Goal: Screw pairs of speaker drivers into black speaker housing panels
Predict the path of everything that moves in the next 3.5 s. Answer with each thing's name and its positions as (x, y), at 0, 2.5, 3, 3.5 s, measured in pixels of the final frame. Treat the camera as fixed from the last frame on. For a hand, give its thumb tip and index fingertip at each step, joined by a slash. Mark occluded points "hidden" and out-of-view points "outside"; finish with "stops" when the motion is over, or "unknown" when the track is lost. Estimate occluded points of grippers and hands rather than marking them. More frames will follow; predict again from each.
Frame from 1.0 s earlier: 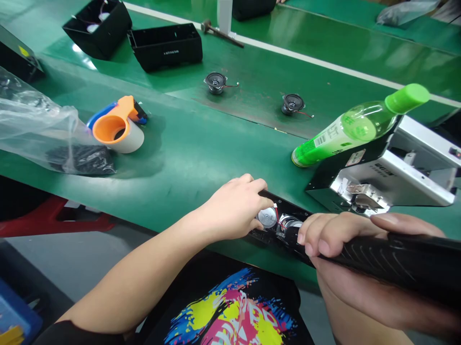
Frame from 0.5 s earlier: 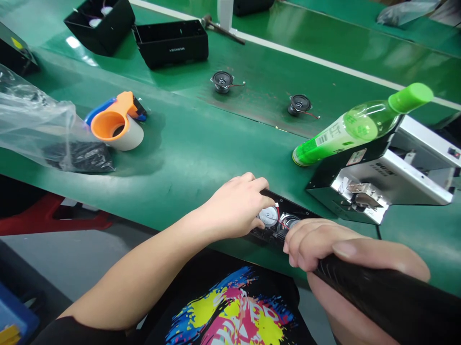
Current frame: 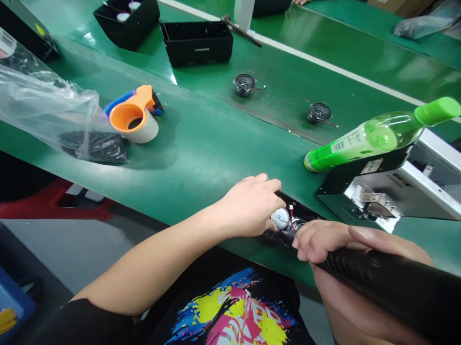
black housing panel with two speaker drivers: (297, 224) (305, 241) (308, 216) (316, 237)
left hand: (273, 225)/(276, 211) (287, 244)/(277, 251) (312, 220)/(307, 215) (449, 168)/(430, 174)

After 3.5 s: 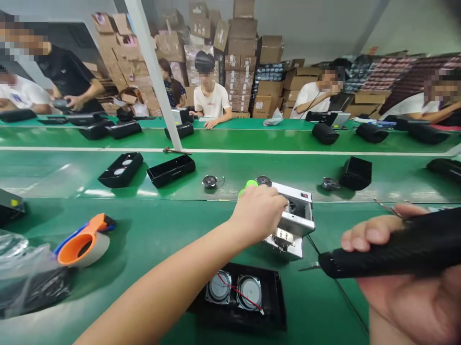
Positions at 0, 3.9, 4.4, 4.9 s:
black electric screwdriver: (400, 249) hidden hidden (221, 329)
left hand: (278, 208)/(278, 213) (223, 299)/(220, 279) (224, 300)/(219, 282) (224, 303)/(221, 281)

